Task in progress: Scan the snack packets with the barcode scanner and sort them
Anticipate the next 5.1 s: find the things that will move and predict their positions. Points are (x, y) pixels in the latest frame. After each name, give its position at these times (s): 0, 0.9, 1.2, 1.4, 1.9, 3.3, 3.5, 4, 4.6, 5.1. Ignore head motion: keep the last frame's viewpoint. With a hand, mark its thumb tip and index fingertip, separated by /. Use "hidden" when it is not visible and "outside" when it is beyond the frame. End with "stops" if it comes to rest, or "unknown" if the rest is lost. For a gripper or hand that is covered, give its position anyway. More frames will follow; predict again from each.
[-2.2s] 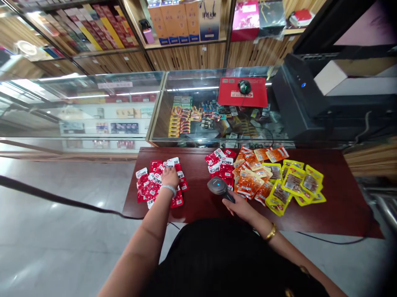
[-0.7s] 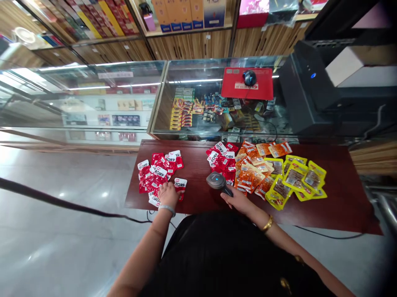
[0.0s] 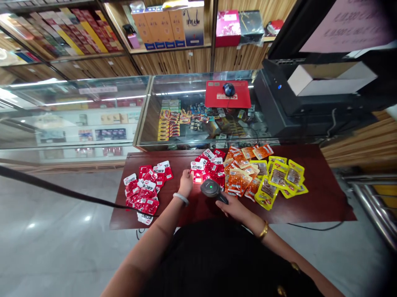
red snack packet: (166, 169) (175, 171) (182, 173) (182, 171) (193, 166) hidden hidden hidden hidden hidden
red snack packet: hidden hidden hidden hidden (165, 177) (189, 178) (195, 172) (192, 169) (192, 169) hidden
left hand: (193, 172)/(193, 172) (195, 185)/(186, 172) (186, 176)/(175, 170) (185, 176)/(173, 166) (195, 170)/(193, 170) (191, 180)/(187, 181) (196, 174)/(193, 175) (178, 180)/(169, 174) (156, 178)/(146, 176) (194, 176)/(190, 172)

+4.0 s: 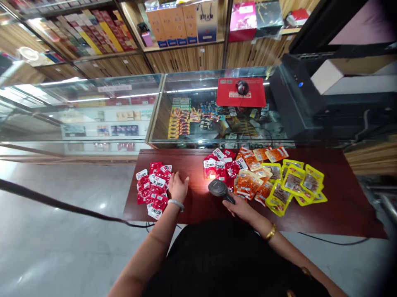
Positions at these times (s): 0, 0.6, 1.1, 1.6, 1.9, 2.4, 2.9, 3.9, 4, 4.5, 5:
gray barcode scanner: (219, 189) (216, 190) (218, 186) (220, 185) (219, 187) (219, 190) (225, 194) (204, 184) (205, 184) (208, 189) (191, 201)
red snack packet: hidden hidden (174, 193) (174, 193) (178, 192) (201, 185) (205, 175) hidden hidden hidden hidden
red snack packet: hidden (169, 170) (169, 170) (169, 170) (169, 170) (169, 170) (169, 170) (190, 167) (191, 167) (197, 171) (196, 173)
left hand: (187, 178)/(178, 172) (165, 175)/(155, 172) (202, 175)/(198, 171) (202, 179)/(197, 171) (182, 194)/(175, 182) (196, 176)/(196, 178) (201, 166)/(201, 168) (190, 164)/(187, 165) (192, 164)/(189, 165) (195, 175)/(192, 172) (164, 214)/(152, 213)
right hand: (222, 202)/(221, 196) (220, 203)/(219, 197) (221, 199)/(220, 192) (223, 196)/(223, 196) (222, 200)/(221, 196) (223, 204)/(220, 195) (228, 207)/(226, 202) (207, 196)/(207, 189) (208, 196)/(207, 189) (210, 201)/(210, 195) (196, 213)/(196, 203)

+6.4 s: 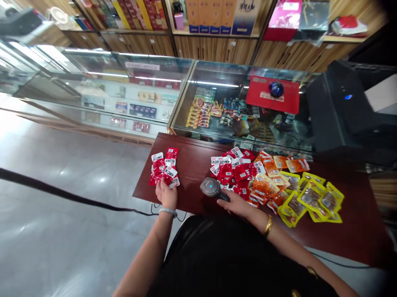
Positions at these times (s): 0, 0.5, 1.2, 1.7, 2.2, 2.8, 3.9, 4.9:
gray barcode scanner: (212, 189) (215, 188) (226, 187) (213, 190) (216, 191) (225, 185) (225, 181) (222, 183)
red snack packet: (170, 174) (176, 174) (212, 166) hidden hidden hidden hidden hidden
red snack packet: hidden hidden hidden hidden (175, 190) (210, 179) hidden hidden
red snack packet: hidden hidden (173, 180) (173, 180) (173, 180) (173, 180) (213, 174) hidden
red snack packet: (171, 157) (171, 157) (171, 157) (171, 157) (171, 157) (171, 157) (171, 157) (189, 162)
left hand: (176, 182)/(164, 177) (179, 177)/(172, 175) (210, 170)/(211, 170) (176, 180)/(163, 179) (177, 187)/(169, 186) (213, 182)/(210, 178) (209, 182)/(205, 179) (193, 170)/(188, 162)
right hand: (218, 201)/(215, 194) (220, 201)/(218, 194) (230, 200)/(226, 194) (218, 203)/(215, 196) (221, 204)/(218, 196) (229, 198)/(225, 192) (228, 194)/(224, 189) (226, 195)/(223, 190)

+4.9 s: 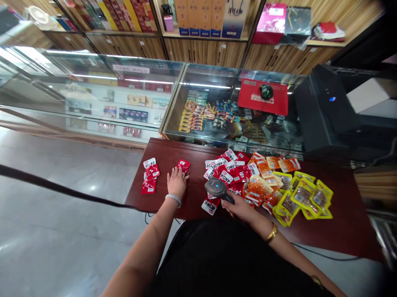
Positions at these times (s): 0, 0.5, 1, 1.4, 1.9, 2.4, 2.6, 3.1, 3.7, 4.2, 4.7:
gray barcode scanner: (217, 189) (219, 188) (219, 188) (210, 192) (211, 192) (212, 193) (214, 192) (214, 190) (221, 189) (231, 191) (236, 197)
red snack packet: (183, 167) (195, 178) (206, 183) hidden hidden hidden hidden hidden hidden hidden hidden
red snack packet: (149, 186) (149, 186) (149, 186) (147, 188) (199, 190) hidden hidden hidden hidden hidden hidden
red snack packet: (152, 173) (152, 173) (152, 173) (152, 173) (162, 187) (193, 175) (195, 175) (206, 176) hidden hidden hidden
red snack packet: (150, 165) (150, 165) (150, 165) (150, 165) (150, 165) (150, 165) (150, 165) (158, 163) (195, 170) (206, 174) hidden
left hand: (187, 176)/(181, 168) (198, 184)/(196, 185) (209, 192)/(208, 190) (165, 180)/(153, 180) (165, 190)/(160, 191) (191, 179)/(191, 180) (192, 178)/(191, 178) (162, 165)/(152, 164) (191, 171)/(185, 171) (203, 176)/(197, 172) (207, 209)/(208, 183)
right hand: (221, 201)/(218, 195) (223, 202)/(220, 194) (223, 201)/(219, 194) (215, 204)/(212, 197) (216, 205)/(213, 197) (218, 206)/(214, 198) (220, 205)/(216, 198) (219, 202)/(215, 196) (225, 202)/(222, 195) (234, 206)/(231, 198) (240, 211)/(234, 203)

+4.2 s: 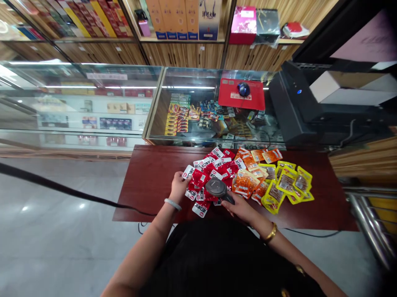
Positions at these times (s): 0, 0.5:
left hand: (191, 177)/(186, 175) (199, 209)/(198, 183)

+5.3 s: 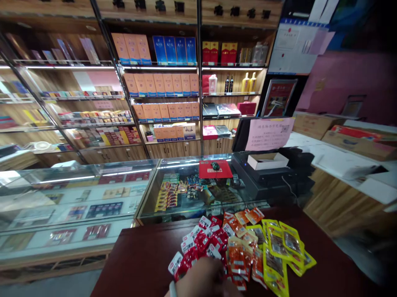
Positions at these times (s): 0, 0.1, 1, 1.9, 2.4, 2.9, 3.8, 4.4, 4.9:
gray barcode scanner: hidden hidden (212, 287) (184, 275) (196, 271) (183, 278) (201, 268) (182, 282) (183, 287)
red snack packet: hidden hidden (180, 265) (144, 257) stops
red snack packet: hidden hidden hidden hidden (190, 246) (164, 269) (136, 275) stops
red snack packet: hidden hidden hidden hidden hidden hidden (191, 283) (169, 286) outside
left hand: (228, 294)/(224, 282) (221, 280)/(217, 273) (179, 273)/(174, 263) (147, 258)/(135, 257) (190, 255)/(185, 247) (160, 270)/(154, 270) (194, 286)/(186, 270) outside/(165, 296) outside

